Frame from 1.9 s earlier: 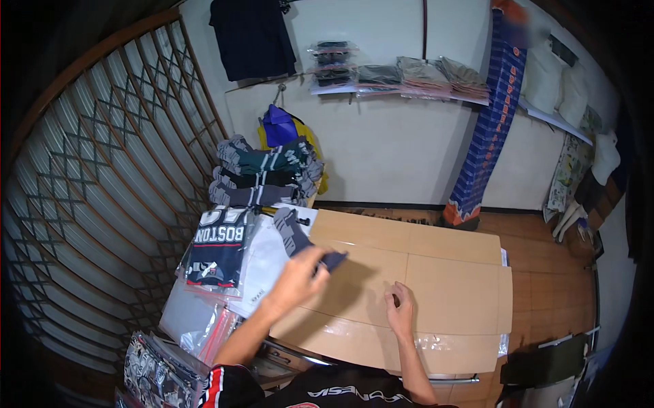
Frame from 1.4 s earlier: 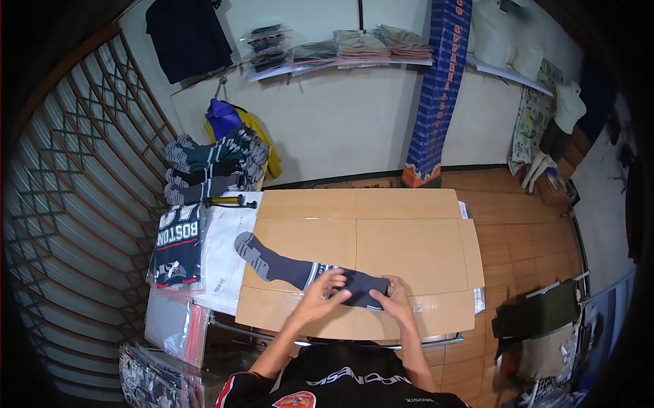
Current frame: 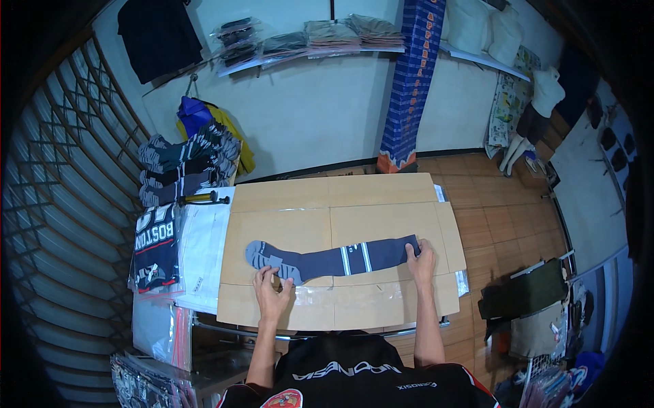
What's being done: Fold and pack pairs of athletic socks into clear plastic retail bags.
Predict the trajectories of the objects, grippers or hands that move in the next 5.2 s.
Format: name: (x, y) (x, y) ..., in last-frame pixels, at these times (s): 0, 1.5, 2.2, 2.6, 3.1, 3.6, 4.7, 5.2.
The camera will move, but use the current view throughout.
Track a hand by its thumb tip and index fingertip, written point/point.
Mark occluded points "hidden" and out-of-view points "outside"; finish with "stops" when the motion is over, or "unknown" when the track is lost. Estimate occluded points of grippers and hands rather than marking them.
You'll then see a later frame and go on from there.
pair of gray athletic socks with white stripes: (332, 262) (331, 261) (332, 259) (327, 259) (327, 259) (320, 260) (314, 261) (314, 261)
left hand: (289, 282)/(277, 270) (267, 265)/(261, 255) (329, 281)/(314, 259) (363, 264)/(361, 247) (364, 265)/(361, 241) (352, 263)/(353, 243) (281, 261)/(255, 257) (281, 258)/(274, 257)
right hand: (409, 245)/(415, 247) (410, 246)/(418, 244) (376, 260)/(389, 242) (393, 254)/(420, 240) (388, 243)/(408, 231) (356, 248)/(373, 232) (341, 264)/(348, 245) (340, 266)/(360, 240)

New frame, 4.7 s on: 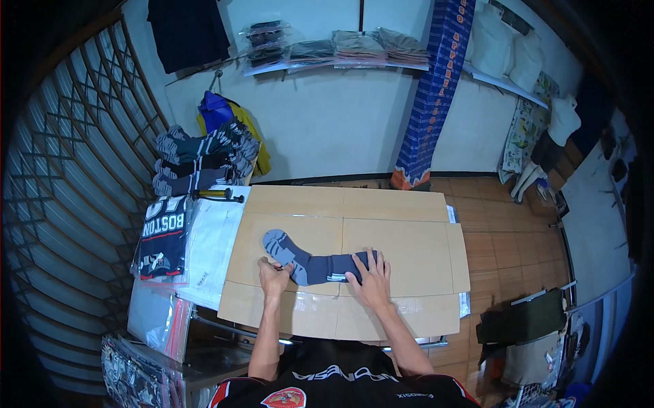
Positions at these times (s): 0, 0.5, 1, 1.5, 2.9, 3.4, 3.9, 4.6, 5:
pair of gray athletic socks with white stripes: (322, 268) (322, 268) (334, 268) (348, 266) (343, 266) (327, 264) (333, 265) stops
left hand: (289, 265)/(262, 258) (289, 262)/(282, 261) (306, 268)/(300, 260) (339, 285)/(335, 260) (326, 291)/(323, 272) (232, 316)/(224, 309) (240, 360)/(233, 357) (256, 393)/(251, 391) (220, 396)/(218, 397)
right hand: (348, 275)/(357, 256) (347, 276)/(369, 253) (352, 279)/(366, 256) (354, 280)/(370, 254) (352, 285)/(355, 262) (339, 282)/(349, 254) (273, 306)/(266, 285) unknown

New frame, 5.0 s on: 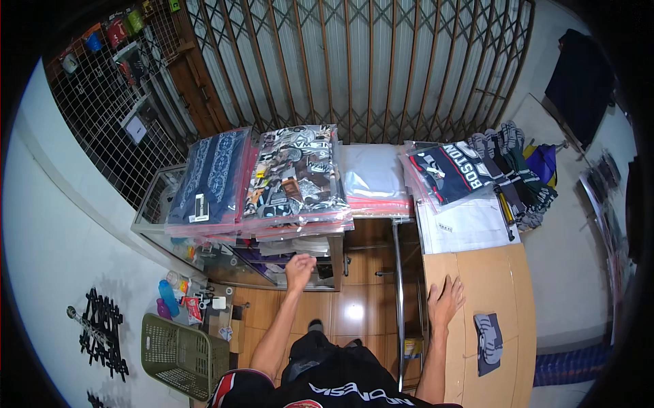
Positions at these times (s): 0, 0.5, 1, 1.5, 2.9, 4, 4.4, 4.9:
pair of gray athletic socks with white stripes: (488, 344) (488, 344) (488, 344) (488, 344) (488, 344) (482, 339) (482, 338) (484, 360)
clear plastic bag with white header: hidden hidden hidden (292, 246) (399, 330) (471, 304) (479, 296) (482, 300)
left hand: (314, 259)/(309, 256) (302, 238)/(295, 238) (306, 240)/(302, 236) (297, 250)/(286, 245) (356, 301)/(356, 283) (437, 317)/(440, 305) (445, 323)/(457, 313) (456, 325)/(467, 317)
right hand: (435, 287)/(449, 277) (423, 313)/(444, 298) (405, 318)/(426, 307) (336, 308)/(352, 299) (439, 346)/(447, 341) (463, 360)/(481, 354) (467, 349)/(488, 341) (466, 365)/(483, 371)

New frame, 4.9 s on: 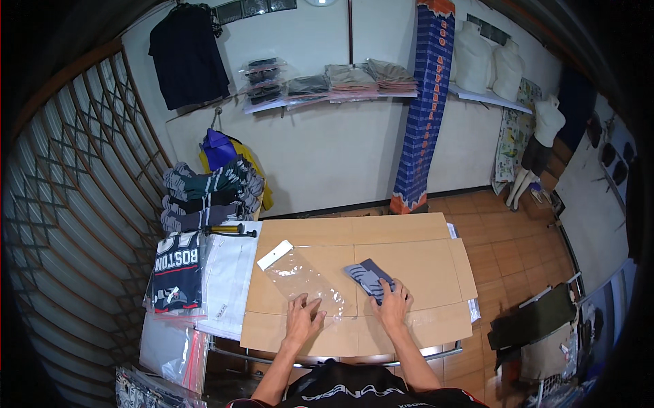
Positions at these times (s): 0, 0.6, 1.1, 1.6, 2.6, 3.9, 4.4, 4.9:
pair of gray athletic socks with white stripes: (372, 279) (374, 275) (358, 302) (353, 315) (359, 306) (360, 310) (358, 305) (347, 301)
clear plastic bag with white header: (305, 283) (312, 268) (309, 261) (312, 263) (312, 260) (314, 260) (310, 260) (307, 259)
left hand: (323, 314)/(319, 300) (334, 298)/(328, 283) (333, 298)/(328, 283) (334, 298)/(328, 284) (322, 299)/(319, 298) (319, 294)/(318, 294) (321, 297)/(320, 295) (321, 302)/(308, 285)
right hand: (371, 300)/(383, 281) (377, 291)/(387, 271) (369, 313)/(373, 293) (365, 327)/(365, 306) (346, 317)/(349, 292) (346, 319)/(337, 300) (341, 305)/(346, 290) (348, 314)/(363, 294)

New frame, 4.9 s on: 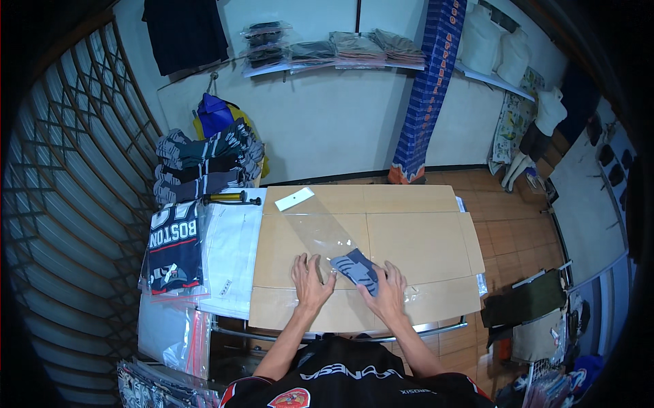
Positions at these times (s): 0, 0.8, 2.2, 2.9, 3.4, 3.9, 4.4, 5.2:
pair of gray athletic socks with white stripes: (361, 273) (344, 260) (340, 261) (331, 249) (327, 243) (318, 238) (312, 235) (318, 238)
left hand: (332, 274)/(318, 257) (333, 275)/(316, 254) (335, 285)/(319, 257) (335, 284)/(319, 257) (335, 284)/(319, 257) (334, 283)/(313, 254) (332, 282)/(311, 253) (329, 288)/(312, 258)
right hand: (361, 287)/(377, 266) (345, 281)/(358, 259) (357, 296)/(354, 283) (354, 286)/(350, 274) (347, 280)/(342, 265) (338, 280)/(336, 258) (338, 276)/(333, 255) (342, 282)/(338, 269)

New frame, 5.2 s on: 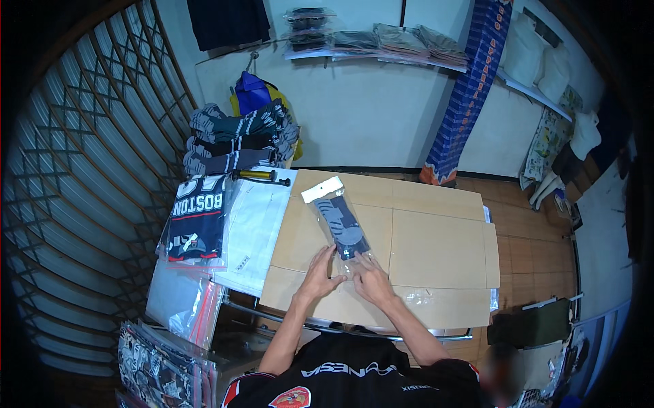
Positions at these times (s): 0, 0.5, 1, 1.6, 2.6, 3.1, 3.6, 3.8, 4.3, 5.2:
pair of gray athletic socks with white stripes: (342, 226) (341, 228) (340, 229) (342, 235) (345, 235) (345, 235) (344, 235) (343, 235) (343, 235) (356, 248)
clear plastic bag with white header: (340, 221) (340, 225) (339, 226) (341, 230) (342, 229) (342, 228) (340, 228) (338, 228) (339, 228) (354, 243)
left hand: (345, 278)/(333, 245) (330, 259)/(318, 247) (325, 262)/(321, 253) (332, 273)/(333, 268) (334, 278)/(336, 274) (334, 275)/(333, 274) (335, 271)/(333, 273) (335, 269)/(332, 274) (335, 267)/(332, 273) (345, 280)/(346, 271)
right hand: (358, 274)/(357, 261) (368, 249)/(373, 246) (370, 252)/(370, 248) (373, 254)/(366, 255) (379, 262)/(374, 260) (376, 261)/(375, 259) (371, 256)/(374, 254) (370, 251)/(373, 252) (367, 244)/(374, 253) (377, 252)/(379, 267)

